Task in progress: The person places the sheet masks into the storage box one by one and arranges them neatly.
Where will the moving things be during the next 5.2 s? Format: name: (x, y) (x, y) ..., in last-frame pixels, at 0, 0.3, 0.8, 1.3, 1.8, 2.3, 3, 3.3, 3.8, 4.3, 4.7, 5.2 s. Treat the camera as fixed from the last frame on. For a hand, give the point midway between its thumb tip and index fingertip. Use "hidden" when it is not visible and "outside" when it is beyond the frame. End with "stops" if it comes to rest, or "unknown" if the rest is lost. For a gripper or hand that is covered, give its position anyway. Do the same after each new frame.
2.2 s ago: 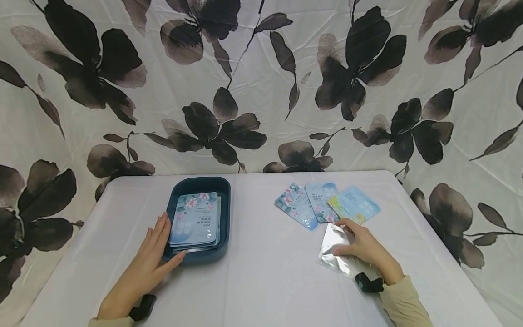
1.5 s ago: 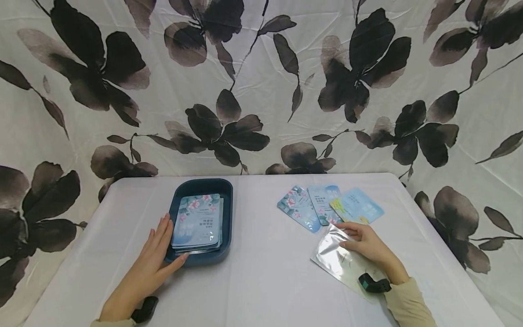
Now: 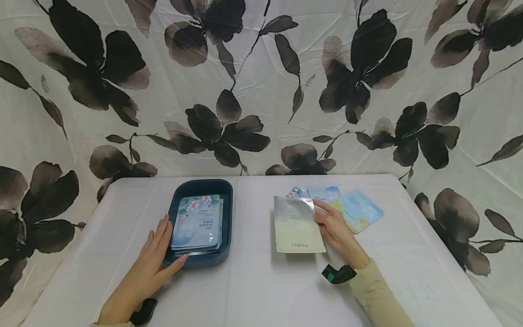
silver and pale green sheet mask packet: (297, 225) (281, 216) (253, 199) (221, 201) (202, 213) (195, 220) stops
right hand: (304, 206) (292, 196) (264, 186) (233, 188) (212, 198) (202, 200) (204, 195) (206, 189) (226, 179) (268, 173) (306, 180) (353, 182)

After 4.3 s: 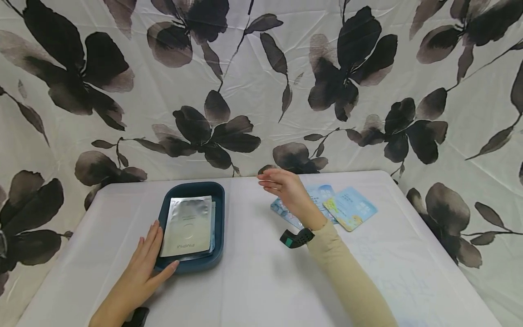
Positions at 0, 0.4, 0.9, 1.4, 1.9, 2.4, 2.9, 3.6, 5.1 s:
right hand: (258, 173) (297, 179) (344, 180) (356, 199) (346, 207) (348, 208) (354, 205) (371, 195) (353, 186)

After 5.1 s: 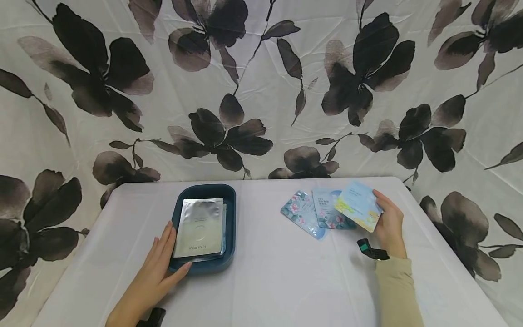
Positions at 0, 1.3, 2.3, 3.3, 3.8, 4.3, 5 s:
blue and yellow sheet mask packet: (360, 206) (290, 187) (221, 207) (198, 228) stops
right hand: (366, 191) (298, 170) (226, 187) (206, 209) (211, 203) (237, 193) (313, 187)

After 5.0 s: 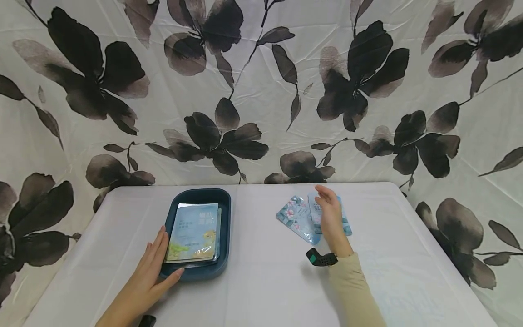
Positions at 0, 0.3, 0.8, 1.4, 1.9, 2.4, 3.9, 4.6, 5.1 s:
blue floral sheet mask packet: (329, 214) (329, 214) (329, 214) (329, 215) (328, 215) (328, 214) (326, 211) (320, 199) (301, 189)
right hand: (309, 192) (331, 198) (332, 207) (326, 214) (326, 216) (324, 211) (321, 205) (321, 196) (304, 189)

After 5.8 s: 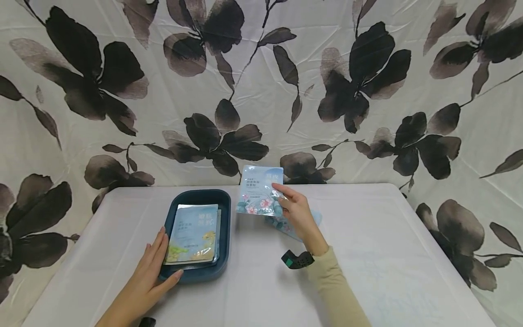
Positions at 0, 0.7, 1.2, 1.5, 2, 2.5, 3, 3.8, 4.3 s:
blue floral sheet mask packet: (261, 191) (201, 216) (193, 231) (194, 233) stops
right hand: (268, 190) (213, 213) (201, 230) (202, 231) (189, 234) (215, 212) (267, 193) (278, 207) (275, 214)

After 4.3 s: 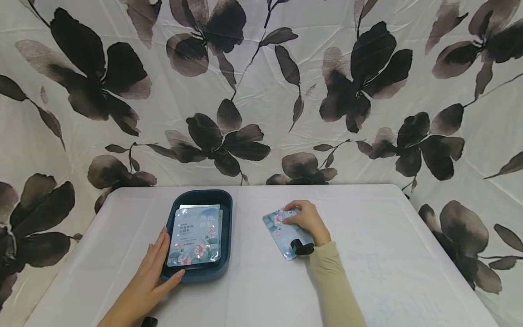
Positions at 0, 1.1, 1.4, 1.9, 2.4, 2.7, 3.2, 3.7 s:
blue floral sheet mask packet: (289, 233) (274, 217) (265, 214) (240, 214) (208, 222) (198, 229) (192, 233) (191, 237)
right hand: (277, 214) (269, 200) (261, 196) (243, 197) (212, 208) (203, 214) (194, 226) (185, 241)

